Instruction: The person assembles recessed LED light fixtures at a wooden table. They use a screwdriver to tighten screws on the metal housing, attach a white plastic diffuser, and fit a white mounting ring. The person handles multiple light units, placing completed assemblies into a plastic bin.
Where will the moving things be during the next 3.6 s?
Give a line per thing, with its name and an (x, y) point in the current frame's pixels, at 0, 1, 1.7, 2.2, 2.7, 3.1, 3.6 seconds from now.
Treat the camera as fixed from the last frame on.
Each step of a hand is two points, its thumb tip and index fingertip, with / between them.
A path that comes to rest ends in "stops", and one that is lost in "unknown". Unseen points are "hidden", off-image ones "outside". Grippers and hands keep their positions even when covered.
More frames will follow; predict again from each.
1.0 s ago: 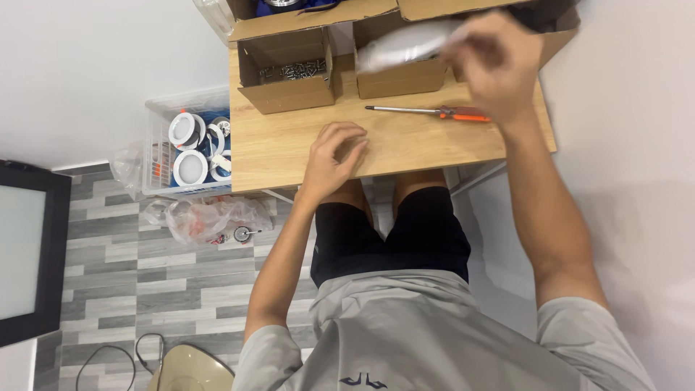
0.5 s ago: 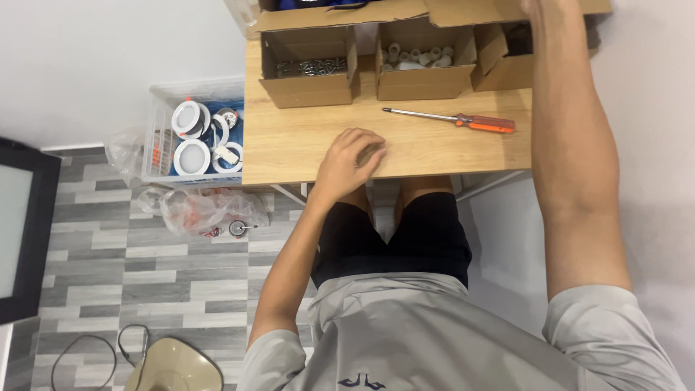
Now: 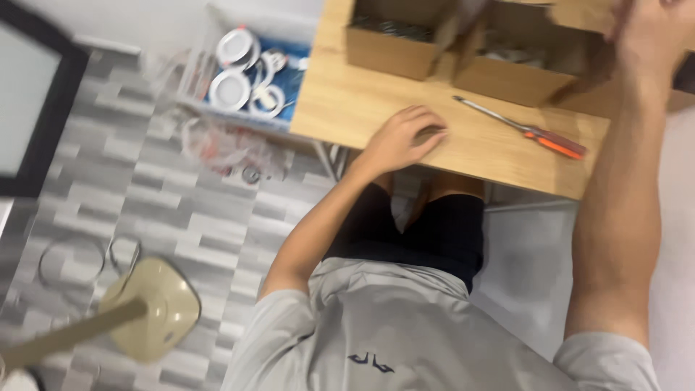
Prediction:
white round downlight diffuser with rim: (229, 90) (230, 70) (230, 65) (207, 44) (420, 104) (476, 98) (445, 90)
dark metal downlight housing: hidden hidden hidden (234, 49) (429, 105) (486, 102) (484, 97)
left hand: (447, 140)/(445, 136) (245, 52)/(206, 51) (246, 61)/(209, 62) (201, 53)/(239, 30) (417, 167)/(414, 75) (475, 145)/(476, 67) (412, 95)/(444, 63)
right hand: outside (430, 142)/(431, 143) (422, 138)/(424, 140) (413, 145)/(416, 141) (436, 130)/(425, 82) (498, 119)/(484, 86) (495, 104)/(488, 75)

